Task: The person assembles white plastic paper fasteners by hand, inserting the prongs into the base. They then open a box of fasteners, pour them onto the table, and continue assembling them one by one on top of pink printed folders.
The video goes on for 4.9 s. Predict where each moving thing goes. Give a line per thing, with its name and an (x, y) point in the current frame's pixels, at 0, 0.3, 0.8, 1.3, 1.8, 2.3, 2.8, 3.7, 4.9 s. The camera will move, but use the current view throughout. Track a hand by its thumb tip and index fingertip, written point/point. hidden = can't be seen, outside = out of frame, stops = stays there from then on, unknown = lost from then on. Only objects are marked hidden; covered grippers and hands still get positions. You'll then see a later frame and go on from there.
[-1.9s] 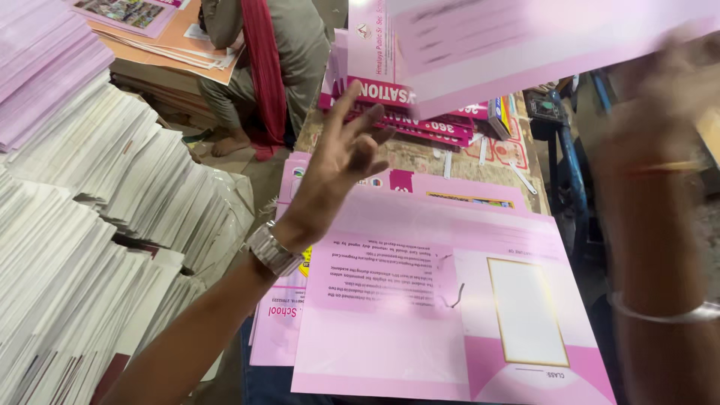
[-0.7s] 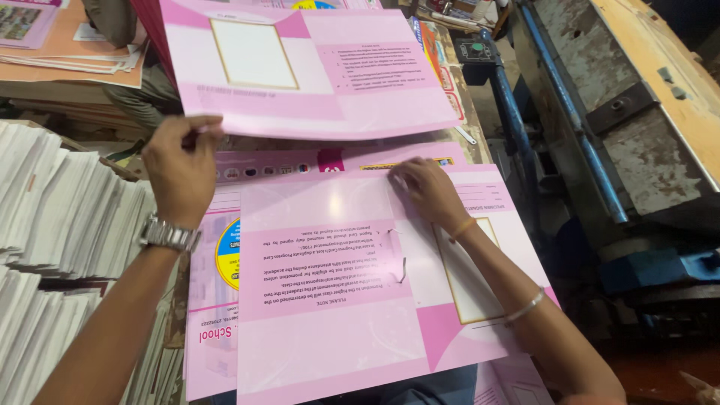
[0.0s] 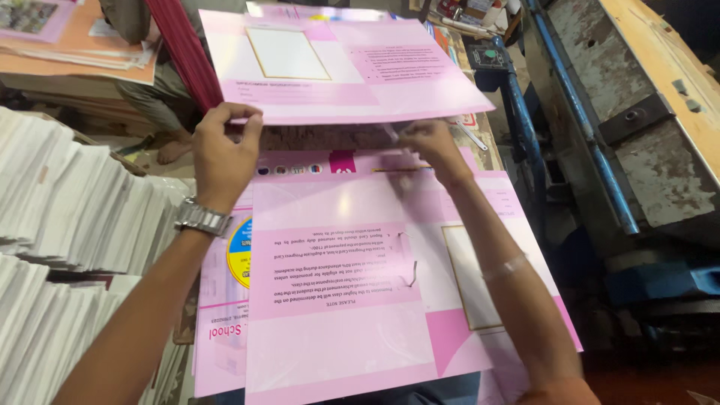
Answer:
pink printed folder: (343, 70) (336, 96) stops
white fastener strip: (390, 133) (415, 228) (417, 240) (413, 242) (412, 242) (407, 239) (410, 253) (412, 270) (418, 266)
left hand: (260, 118)/(255, 115) (269, 201)/(249, 177) (401, 233)/(396, 234) (400, 233)/(394, 232) (400, 233)/(394, 234) (396, 232)/(393, 231) (407, 263)/(426, 237) (408, 276)/(412, 267) (396, 268)/(423, 253)
right hand: (401, 143)/(401, 141) (421, 245)/(419, 227) (427, 262)/(428, 252) (435, 273)/(424, 252) (430, 274)/(420, 254) (424, 264)/(416, 249) (421, 269)/(416, 249) (424, 284)/(427, 271) (412, 297)/(426, 291)

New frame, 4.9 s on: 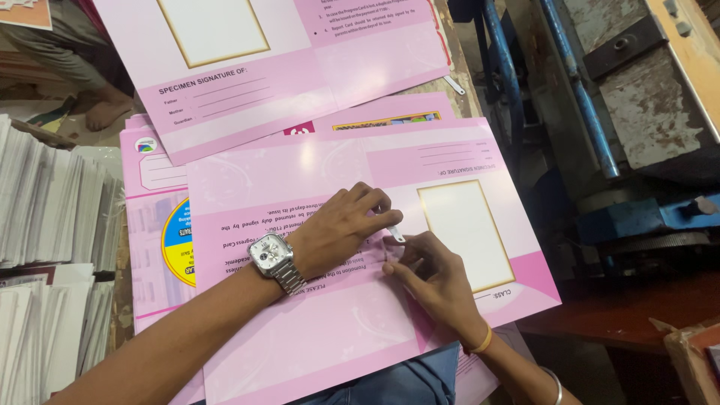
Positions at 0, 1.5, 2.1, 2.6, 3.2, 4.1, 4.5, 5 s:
white fastener strip: (395, 233) (383, 247) (380, 246) (384, 254) (376, 238) stops
left hand: (370, 237)/(399, 218) (376, 240)/(383, 237) (378, 232)/(377, 235) (376, 237)/(384, 236) (370, 231)/(373, 189) (371, 229)/(372, 177) stops
right hand: (389, 267)/(404, 259) (393, 266)/(393, 247) (396, 266)/(391, 254) (388, 253)/(404, 254) (385, 197)/(385, 201) (375, 207)/(377, 201) (372, 212)/(370, 203) (387, 231)/(384, 227)

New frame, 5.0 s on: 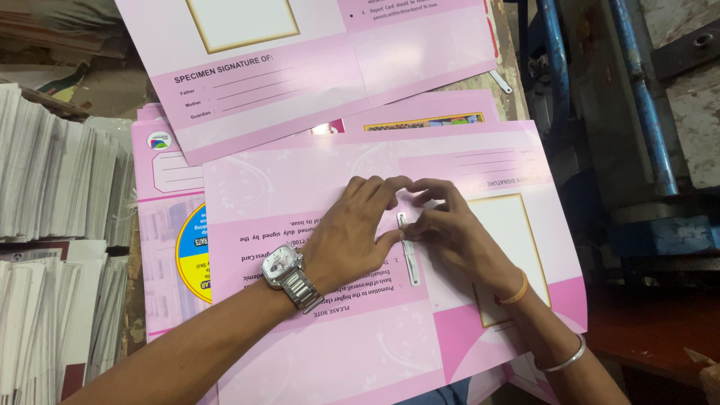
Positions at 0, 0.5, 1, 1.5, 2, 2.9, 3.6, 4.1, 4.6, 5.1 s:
pink printed folder: (394, 264) (394, 264) (406, 273) (603, 175) (519, 202) (377, 159) (327, 203) outside outside outside
pink printed folder: (321, 54) (321, 54) (321, 54) (321, 54) (321, 54) (321, 54) (321, 54) (341, 24) (407, 230) (398, 228)
left hand: (400, 236)/(407, 182) (401, 233)/(409, 185) (381, 218)/(392, 190) (293, 152)/(302, 106) (429, 219)/(404, 242) (375, 72)/(400, 106) outside (182, 28)/(221, 33) (247, 223)/(252, 199) (243, 224)/(247, 204)
right hand: (415, 240)/(413, 235) (404, 272)/(398, 222) (388, 354)/(368, 331) (502, 321)/(523, 301) (458, 320)/(495, 299) (464, 273)/(413, 223) (451, 218)/(441, 200) outside outside outside

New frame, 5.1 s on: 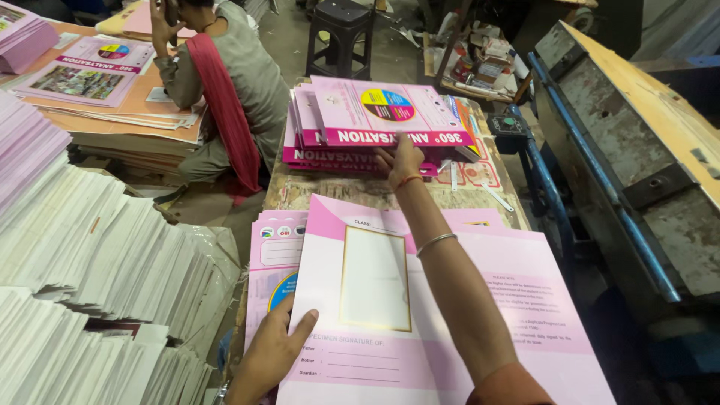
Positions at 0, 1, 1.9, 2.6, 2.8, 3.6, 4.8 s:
pink printed folder: (433, 315) (394, 308) (449, 358) (415, 355) stops
orange and blue paper fastener box: (468, 129) (468, 129) (468, 129) (468, 129) (468, 129) (466, 120) (395, 262)
left hand: (315, 313)/(316, 299) (213, 297)/(220, 283) (335, 268)/(332, 236) (391, 262)/(386, 240) (393, 267)/(388, 242) (401, 251)/(394, 235) (379, 222)/(402, 231)
right hand: (398, 132)/(395, 139) outside/(359, 395) outside/(479, 362) outside/(452, 376) (444, 391)/(440, 363) (465, 160)/(476, 144) (415, 272)/(420, 247)

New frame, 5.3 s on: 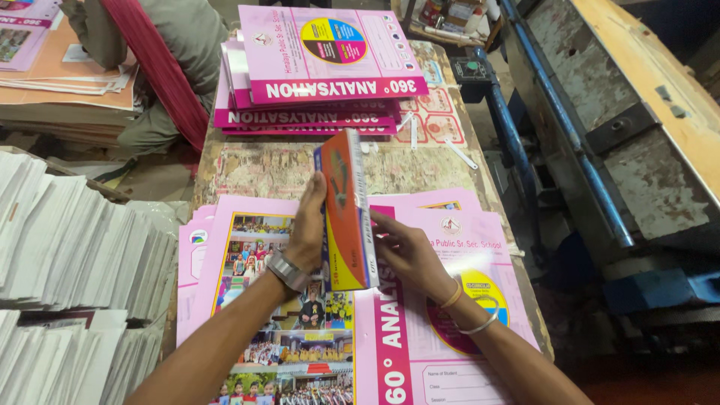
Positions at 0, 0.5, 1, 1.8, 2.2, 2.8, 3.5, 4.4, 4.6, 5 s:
orange and blue paper fastener box: (347, 210) (354, 233) (351, 236) (345, 228) (341, 230) (342, 232) (349, 238) (359, 239) stops
left hand: (313, 174)/(337, 170) (349, 189)/(353, 191) (355, 197)/(353, 194) (345, 190)/(343, 193) (340, 188)/(339, 194) (337, 188)/(338, 199) (345, 194)/(344, 200) (356, 196)/(351, 196) (371, 210)/(357, 198) (364, 209)/(361, 200)
right hand: (381, 240)/(368, 213) (379, 236)/(375, 216) (386, 229)/(374, 221) (372, 245)/(361, 238) (377, 245)/(376, 219) (374, 241)/(374, 217) (385, 235)/(384, 222) (388, 231)/(400, 203) (386, 238)/(405, 199) (386, 245)/(398, 189)

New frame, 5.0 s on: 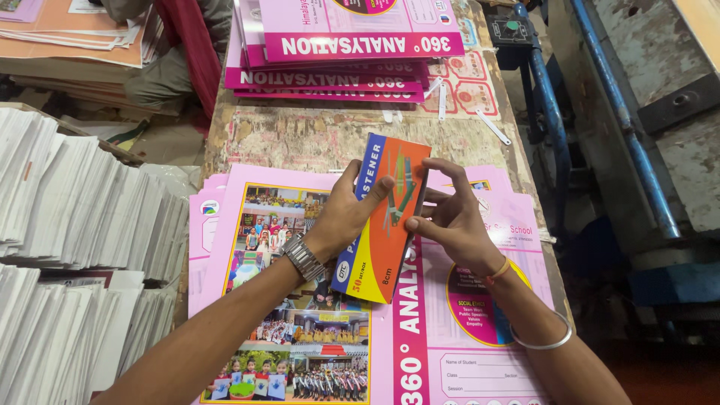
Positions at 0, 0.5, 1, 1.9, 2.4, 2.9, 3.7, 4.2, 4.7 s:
orange and blue paper fastener box: (381, 218) (380, 214) (385, 214) (375, 216) (382, 217) (383, 223) (388, 225) (369, 192) (365, 195)
left hand: (389, 182)/(384, 173) (393, 183)/(374, 174) (402, 184)/(377, 175) (364, 183)/(357, 179) (376, 182)/(367, 175) (361, 176)/(371, 185) (389, 185)/(378, 182) (344, 163)/(357, 164) (335, 162)/(355, 175)
right hand: (409, 222)/(425, 162) (404, 224)/(413, 190) (410, 224)/(416, 202) (392, 227)/(396, 210) (394, 225)/(402, 219) (388, 232)/(405, 230) (400, 218)/(407, 218) (394, 231)/(386, 209) (399, 220)/(400, 219)

